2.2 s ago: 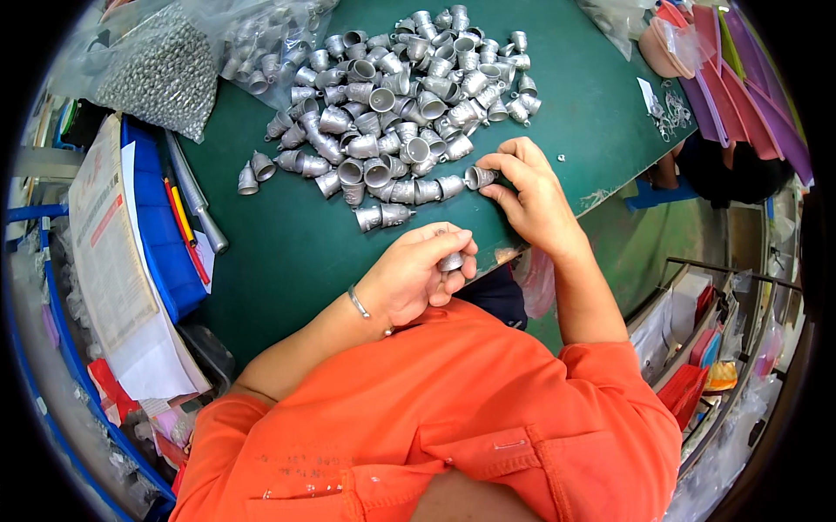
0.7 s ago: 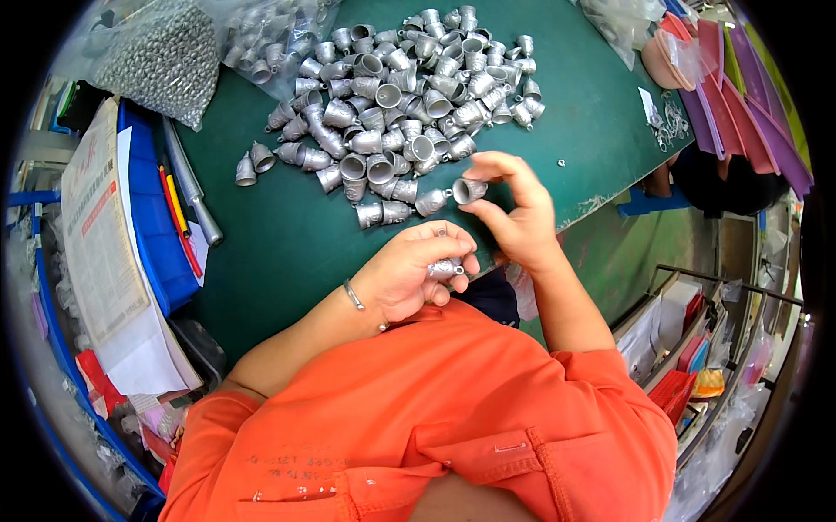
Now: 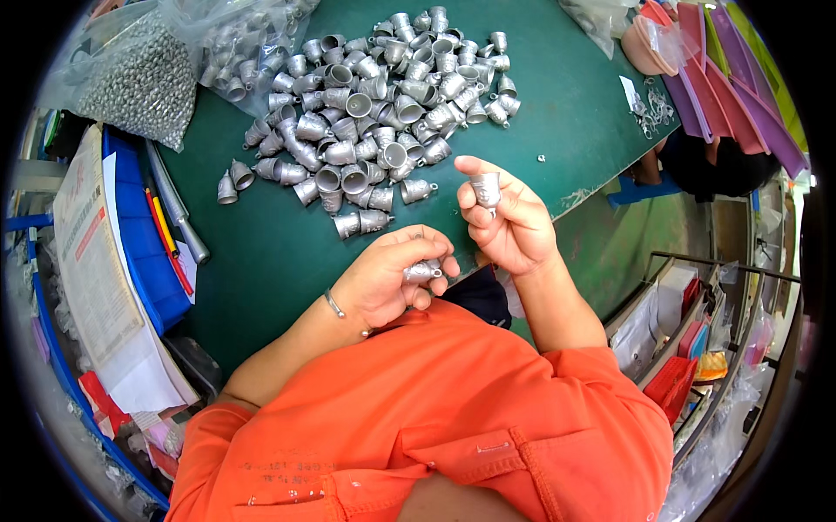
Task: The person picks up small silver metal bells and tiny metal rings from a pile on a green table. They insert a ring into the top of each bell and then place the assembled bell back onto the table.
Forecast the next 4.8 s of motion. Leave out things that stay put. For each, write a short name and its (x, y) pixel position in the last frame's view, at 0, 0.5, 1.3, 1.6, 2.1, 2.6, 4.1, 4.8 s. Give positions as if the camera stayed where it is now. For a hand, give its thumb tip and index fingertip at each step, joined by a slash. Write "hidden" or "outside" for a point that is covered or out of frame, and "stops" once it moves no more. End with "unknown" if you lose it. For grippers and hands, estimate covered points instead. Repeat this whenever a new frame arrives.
small silver bell: (422, 271) (424, 272) (415, 258) (416, 256) (417, 259) (415, 260) (418, 234) hidden
small silver bell: (486, 191) (484, 200) (480, 215) (478, 217) (483, 204) (480, 176) hidden hidden
small silver bell: (417, 191) (411, 189) (441, 204) (439, 211) (499, 202) (453, 158) hidden hidden
left hand: (436, 239)/(442, 247) (441, 239)/(443, 246) (408, 199)/(437, 222) (410, 203)/(433, 216) (415, 207)/(436, 233) (419, 213)/(434, 232) (424, 234)/(421, 212) (325, 202)/(312, 174)
right hand: (510, 193)/(466, 163) (423, 202)/(424, 178) (448, 216)/(446, 193) (442, 224)/(442, 197) (492, 153)/(489, 183) (441, 169)/(463, 147) (434, 180)/(399, 188) (555, 219)/(563, 211)

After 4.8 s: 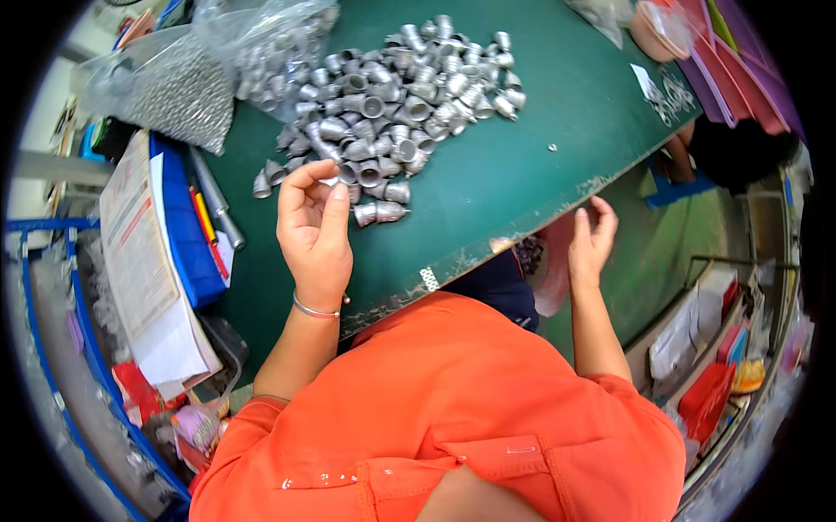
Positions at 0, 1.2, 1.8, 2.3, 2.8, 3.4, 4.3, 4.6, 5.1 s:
small silver bell: hidden (428, 206) (344, 236) (352, 242) (369, 270) (368, 230) (366, 210) (353, 203) (320, 211)
small silver bell: hidden hidden (427, 182) (464, 169) (382, 251) (382, 257) hidden hidden (320, 182)
small silver bell: hidden hidden hidden (420, 148) (423, 153) (454, 172) (386, 184) (376, 168) hidden
left hand: (343, 190)/(331, 166) (435, 251)/(416, 204) (326, 206)/(347, 219) (346, 208)/(360, 216) (385, 221)/(392, 234) (395, 221)/(391, 215) (405, 200)/(388, 183) (387, 187)/(361, 174) (280, 173)/(305, 161)
right hand: (577, 210)/(585, 203) (449, 198)/(423, 195) (441, 190)/(423, 169) (482, 161)/(440, 146) (439, 168)/(430, 150) (463, 154)/(442, 160) (437, 146)/(429, 133) (377, 164)/(373, 149) (307, 94)/(295, 85)

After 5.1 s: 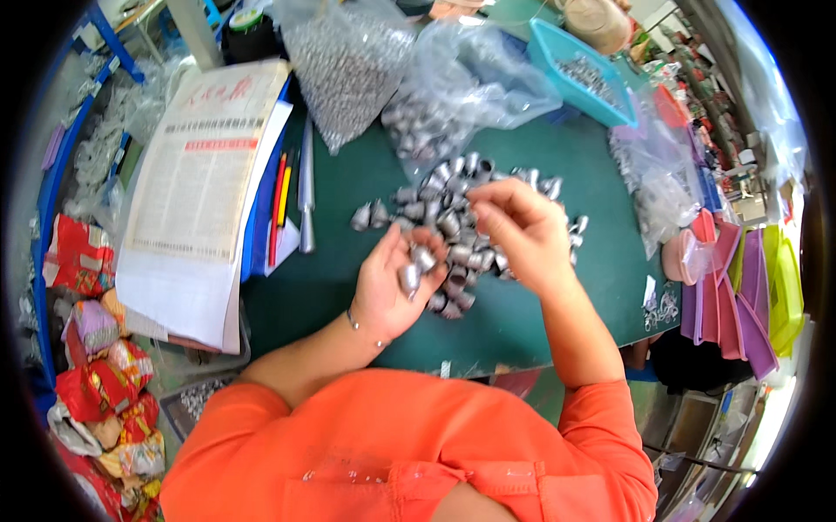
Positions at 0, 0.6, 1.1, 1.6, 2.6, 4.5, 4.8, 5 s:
small silver bell: (409, 278) (430, 253) (435, 258) (417, 275) (414, 286) (416, 292) stops
small silver bell: (423, 257) (455, 281) (454, 269) (482, 251) (414, 267) (417, 272) stops
small silver bell: hidden hidden hidden hidden (501, 303) (531, 294) (530, 300) (527, 304)
left hand: (393, 223)/(424, 233) (377, 218)/(431, 222) (393, 225)/(443, 233) (411, 235)/(448, 224) (413, 239)/(420, 255) (417, 248)/(425, 260) unknown
right hand: (483, 205)/(478, 187) (448, 300)/(466, 261) (467, 282)/(470, 264) (485, 255)/(477, 235) (493, 311)/(501, 292) (496, 289)/(518, 270) (499, 291)/(517, 275) (498, 294)/(515, 278)

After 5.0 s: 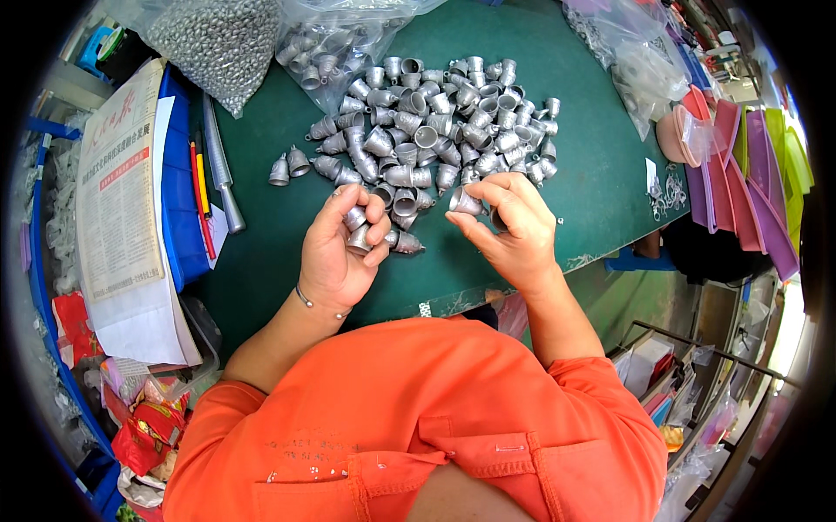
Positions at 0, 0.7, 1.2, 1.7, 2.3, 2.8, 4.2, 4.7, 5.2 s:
small silver bell: (359, 239) (363, 242) (362, 239) (372, 250) (363, 245) stops
small silver bell: (354, 217) (361, 221) (359, 217) (373, 230) (361, 226) stops
small silver bell: (499, 219) (498, 207) (462, 26) hidden hidden hidden hidden hidden hidden
small silver bell: (466, 201) (480, 179) (433, 195) (388, 213) (374, 207) stops
small silver bell: hidden hidden hidden hidden (453, 210) (472, 214) (534, 197) (521, 207) (511, 215)
small silver bell: hidden hidden hidden hidden hidden hidden (490, 171) (483, 188) (485, 218)
left hand: (347, 188)/(359, 199) (355, 190)/(363, 203) (352, 187)/(363, 201) (370, 195)/(391, 197) (355, 190)/(375, 191) stops
right hand: (461, 215)/(475, 191) (498, 156)/(455, 167) outside (452, 179)/(461, 169) (451, 225)/(486, 189) (492, 212)/(468, 190) (564, 206)/(528, 159) (502, 193)/(492, 176) (479, 237)/(482, 202)

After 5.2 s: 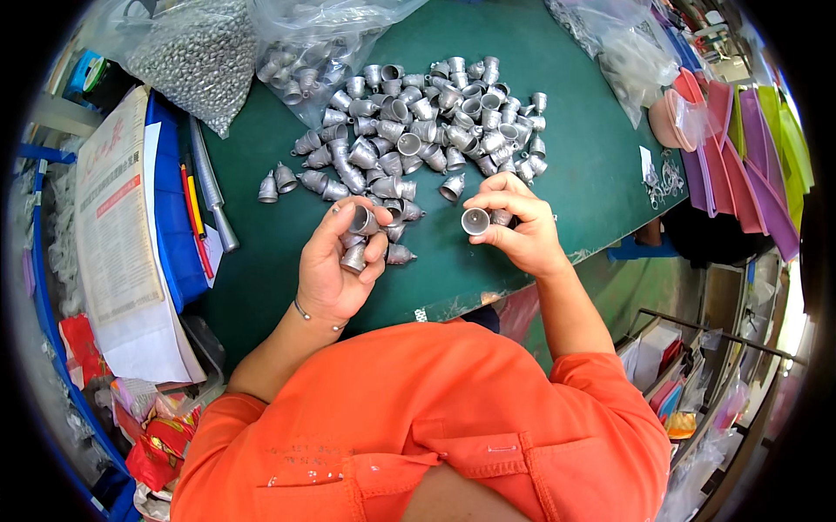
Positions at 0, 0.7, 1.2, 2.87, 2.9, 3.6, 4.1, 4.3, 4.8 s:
small silver bell: (502, 217) (518, 204) (501, 210) hidden hidden hidden hidden hidden hidden
small silver bell: (475, 221) (489, 194) hidden hidden hidden hidden hidden hidden hidden
small silver bell: (452, 188) (452, 188) (472, 202) hidden hidden hidden hidden hidden hidden
small silver bell: (411, 210) (411, 210) (411, 210) (411, 210) (411, 210) (411, 211) (438, 227) (438, 228) (307, 220)
left hand: (342, 206)/(360, 203) (342, 204)/(361, 202) (342, 206)/(360, 203) (341, 236)/(335, 211) (343, 244)/(335, 217) (372, 234)/(365, 220) (372, 241)/(363, 231) (394, 262)/(380, 234) (317, 214)/(330, 201)
right hand: (471, 240)/(471, 205) (486, 211)/(484, 200) (478, 219)/(463, 192) (577, 257)/(580, 253) (577, 250)/(579, 247) (421, 224)/(422, 205) (437, 240)/(437, 208) (456, 228)/(425, 209) (415, 213)/(394, 205)

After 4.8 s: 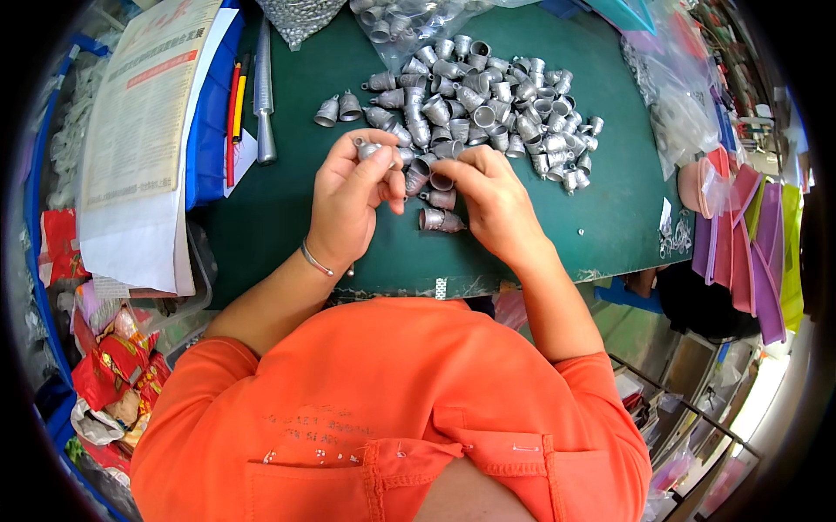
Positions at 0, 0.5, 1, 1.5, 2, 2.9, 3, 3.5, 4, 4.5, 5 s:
small silver bell: (371, 151) (377, 172) (404, 202) (386, 181) (366, 166) (368, 168) (366, 168) (369, 171) (392, 194) (404, 216) (419, 199)
small silver bell: (441, 179) (478, 196) (466, 203) (497, 91) hidden hidden hidden hidden hidden hidden hidden
small silver bell: hidden (451, 154) (451, 154) (451, 154) (451, 155) (481, 210) (488, 217) (514, 218) (481, 207) (458, 205) (436, 219)
left hand: (382, 150)/(396, 142) (402, 171)/(404, 162) (433, 204)/(436, 192) (413, 175)/(416, 176) (384, 157)/(393, 162) (383, 159)/(393, 163) (383, 159)/(393, 163) (386, 162)/(393, 164) (426, 196)/(425, 187) (440, 221)/(440, 210) (432, 198)/(446, 202)
right hand: (467, 184)/(452, 169) (474, 212)/(473, 189) (465, 221)/(472, 196) (487, 107)/(496, 72) (467, 150)/(460, 136) (483, 224)/(487, 197) (494, 228)/(494, 200) (531, 215)/(499, 222) (481, 221)/(489, 194) (458, 227)/(457, 193) (454, 231)/(459, 220)

